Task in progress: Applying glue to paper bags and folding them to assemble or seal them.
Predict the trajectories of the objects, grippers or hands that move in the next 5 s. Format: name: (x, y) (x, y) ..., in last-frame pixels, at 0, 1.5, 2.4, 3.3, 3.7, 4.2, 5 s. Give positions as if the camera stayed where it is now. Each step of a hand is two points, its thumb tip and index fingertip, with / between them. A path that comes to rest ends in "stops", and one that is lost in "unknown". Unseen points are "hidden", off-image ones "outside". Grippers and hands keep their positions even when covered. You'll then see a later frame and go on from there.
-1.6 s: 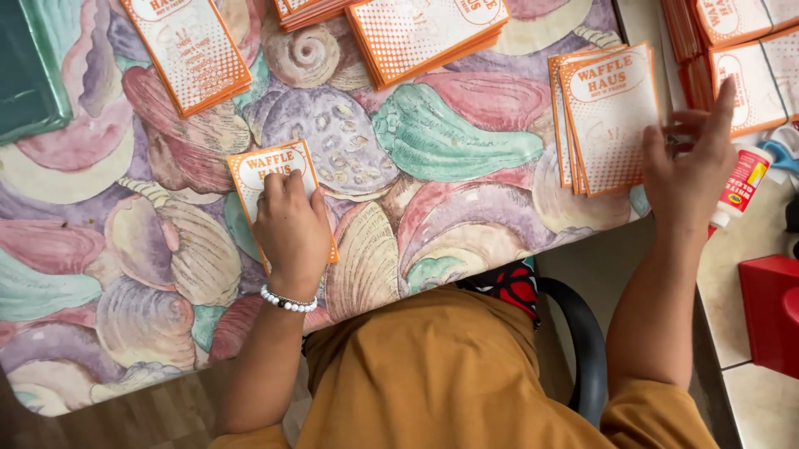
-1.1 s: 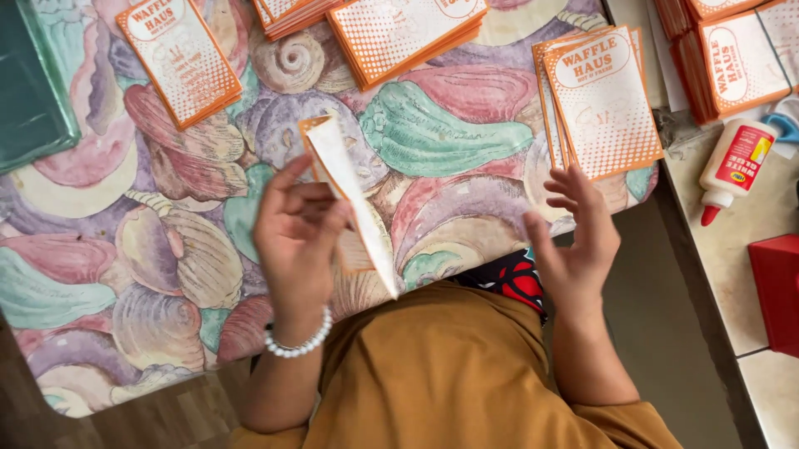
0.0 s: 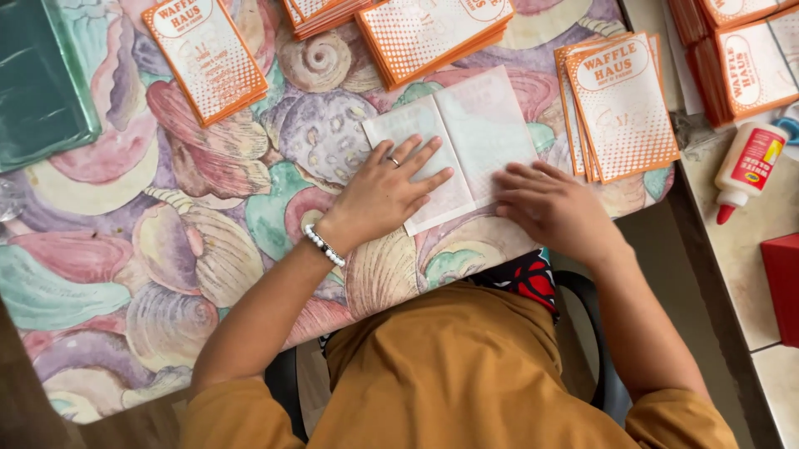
white glue bottle with red tip: (750, 165) (539, 226) (445, 230) (445, 222) (471, 207) (476, 203) (421, 227)
left hand: (427, 196)/(451, 171) (414, 214)/(437, 181) stops
right hand: (505, 207)/(498, 193) (552, 213)/(601, 216) (462, 221)/(509, 233) (470, 209)/(501, 215) (502, 191)/(532, 197) (509, 188)/(537, 197) (450, 217)/(483, 218)

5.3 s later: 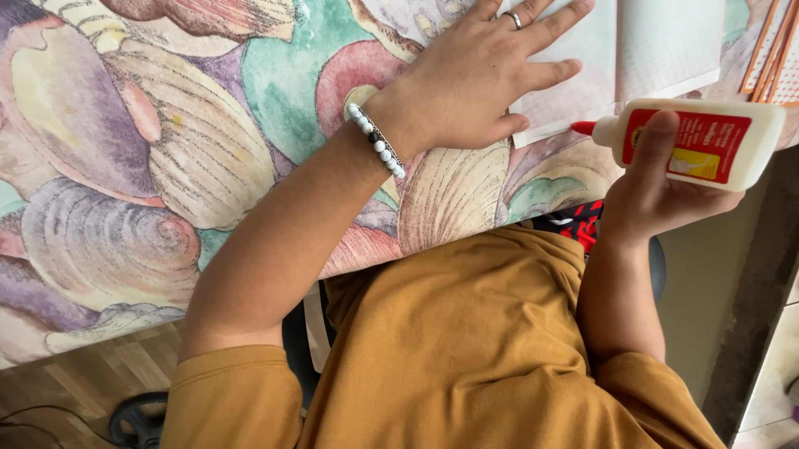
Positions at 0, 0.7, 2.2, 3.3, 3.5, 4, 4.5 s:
orange and white Waffle Haus paper bag: (615, 37) (618, 40) (616, 36) (617, 31) (625, 31) (647, 19) (630, 26)
white glue bottle with red tip: (688, 142) (719, 149) (784, 161) outside outside (727, 188) (648, 167)
left hand: (526, 121)/(579, 66) (524, 121)/(578, 68) (527, 133)/(576, 74) (611, 144)/(649, 79) (618, 131)/(665, 78) (594, 121)/(643, 80) (550, 144)/(594, 88)
right hand: (668, 115)/(739, 120) (705, 123)/(768, 134) outside outside outside (719, 165)/(745, 170) (614, 155)/(690, 182)

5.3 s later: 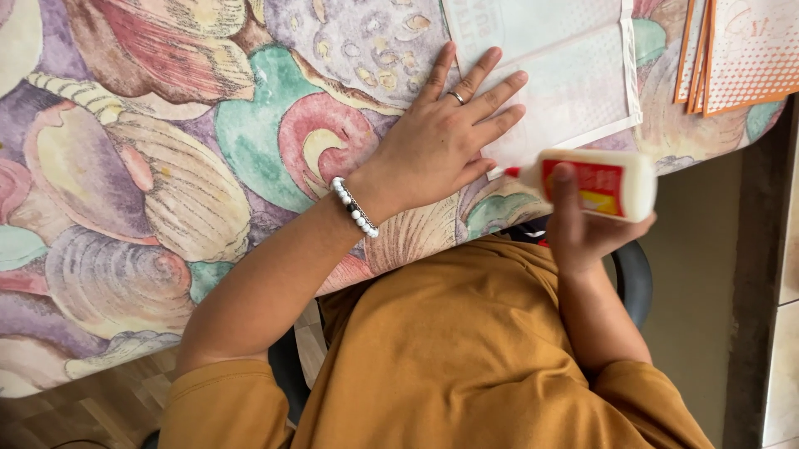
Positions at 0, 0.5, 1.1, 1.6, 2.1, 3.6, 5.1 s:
orange and white Waffle Haus paper bag: (544, 60) (547, 61) (547, 62) (549, 61) (548, 61) (596, 124) (659, 195)
white glue bottle with red tip: (587, 182) (610, 177) (688, 157) (715, 148) (736, 137) outside outside
left hand: (490, 162)/(523, 110) (490, 163)/(523, 112) (491, 163)/(525, 111) (491, 161)/(526, 111) (492, 161)/(524, 111) (540, 136)/(540, 133) (644, 196)/(621, 124)
right hand: (566, 171)/(633, 190) (593, 160)/(648, 180) (669, 135)/(712, 140) (700, 123)/(740, 132) (725, 114)/(760, 125) outside (647, 173)/outside

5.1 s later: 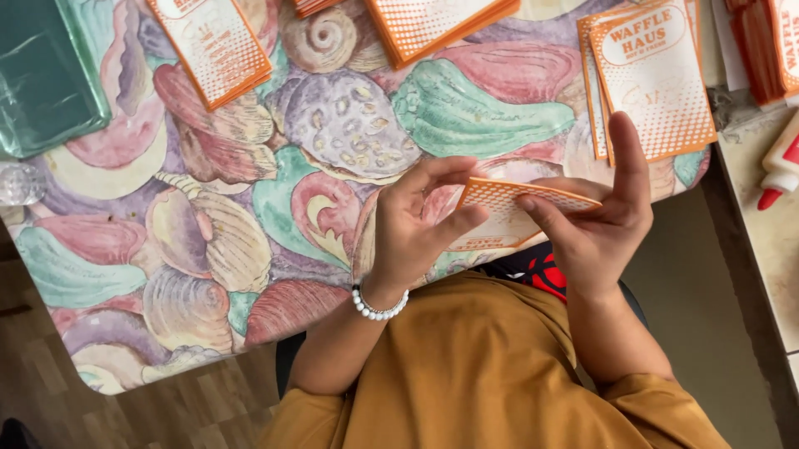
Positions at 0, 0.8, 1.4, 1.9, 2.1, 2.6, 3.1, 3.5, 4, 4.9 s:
orange and white Waffle Haus paper bag: (518, 212) (494, 228) (470, 234) (474, 230) (464, 228) (469, 212) (515, 199) (524, 201) (519, 210) (473, 183)
left hand: (486, 209)/(473, 164) (456, 215)/(456, 205) (430, 224)/(432, 218) (429, 227)/(430, 220) (424, 222)/(426, 218) (433, 227)/(400, 130) (417, 176)/(413, 168) (420, 181)/(419, 176) (415, 180)/(413, 172) (454, 224)/(448, 178)
right hand: (522, 199)/(626, 125) (543, 210)/(685, 138) (516, 215)/(684, 132) (459, 244)/(607, 117) (485, 218)/(625, 83) (506, 209)/(589, 71) (607, 187)/(730, 94) (625, 175)/(759, 94) (628, 179)/(786, 86) (463, 180)/(459, 148)

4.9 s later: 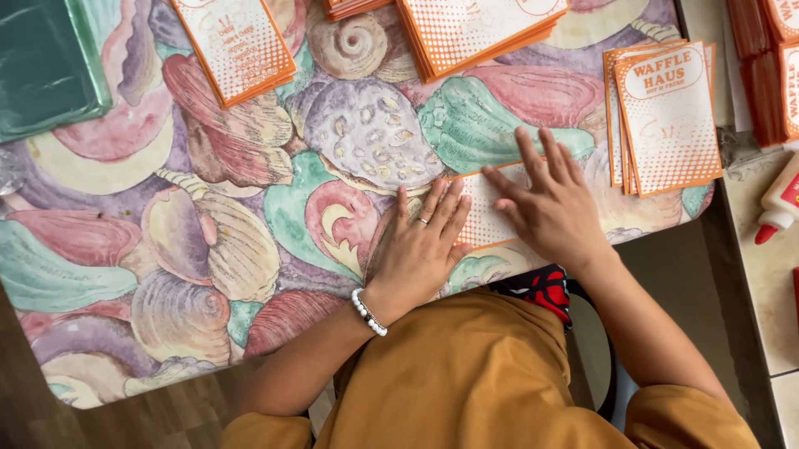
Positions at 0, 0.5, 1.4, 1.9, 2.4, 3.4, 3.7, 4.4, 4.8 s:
orange and white Waffle Haus paper bag: (497, 206) (504, 203) (690, 138) (694, 118) hidden hidden hidden hidden hidden
loose stack of Waffle Haus paper bags: (663, 117) (663, 117) (663, 117) (689, 109) (726, 138) (499, 1) (476, 5) (483, 3) (483, 3)
small stack of Waffle Haus paper bags: (235, 37) (235, 37) (235, 37) (235, 37) (235, 37) (235, 37) (235, 37) (241, 25) (210, 0)
left hand: (475, 245)/(470, 198) (468, 239)/(471, 196) (592, 179)/(568, 136) (658, 124)/(638, 94) (654, 133)/(662, 102) (423, 27)/outside (436, 55)/(392, 14) (247, 47)/(177, 20) (222, 7)/outside
right hand: (489, 202)/(484, 170) (563, 178)/(554, 152) (715, 163)/outside (686, 144)/(785, 105) (680, 122)/(731, 75) (559, 3)/outside (536, 4)/outside (561, 73)/(588, 42) (562, 76)/(588, 44)

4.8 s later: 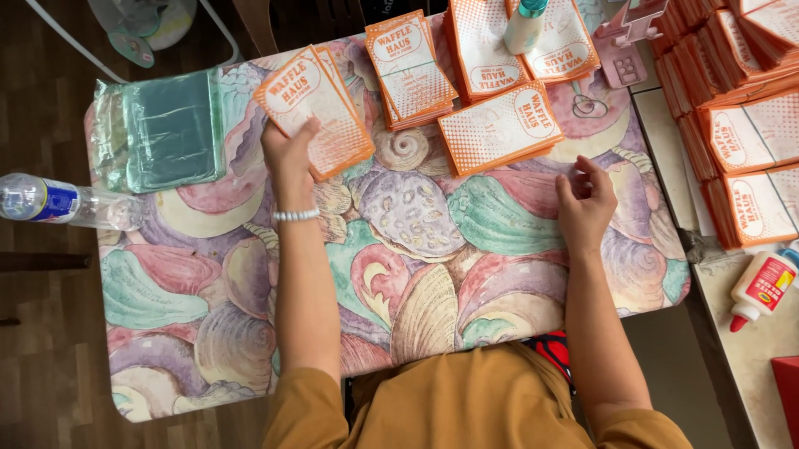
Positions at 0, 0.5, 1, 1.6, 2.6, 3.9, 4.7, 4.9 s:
small stack of Waffle Haus paper bags: (315, 112) (465, 235) (469, 238) (447, 230) (507, 216) hidden hidden hidden
orange and white Waffle Haus paper bag: hidden hidden hidden hidden (459, 231) (471, 217) stops
orange and white Waffle Haus paper bag: hidden hidden hidden hidden hidden (535, 210) (531, 192) (531, 192)
orange and white Waffle Haus paper bag: hidden hidden hidden hidden (524, 210) (609, 199) (590, 223) (599, 233)
left hand: (323, 118)/(299, 104) (455, 253)/(433, 232) (440, 256)/(426, 250) (372, 263)/(361, 226) (412, 286)/(416, 243) (513, 269)/(529, 237) (552, 282)/(554, 250) (559, 298)/(566, 261)
right hand: (558, 178)/(576, 158) (479, 239)/(497, 232) (484, 248)/(497, 245) (471, 230)/(477, 230) (525, 213)/(535, 221) (619, 238)/(648, 236) (609, 278)/(629, 238) (626, 277)/(646, 249)

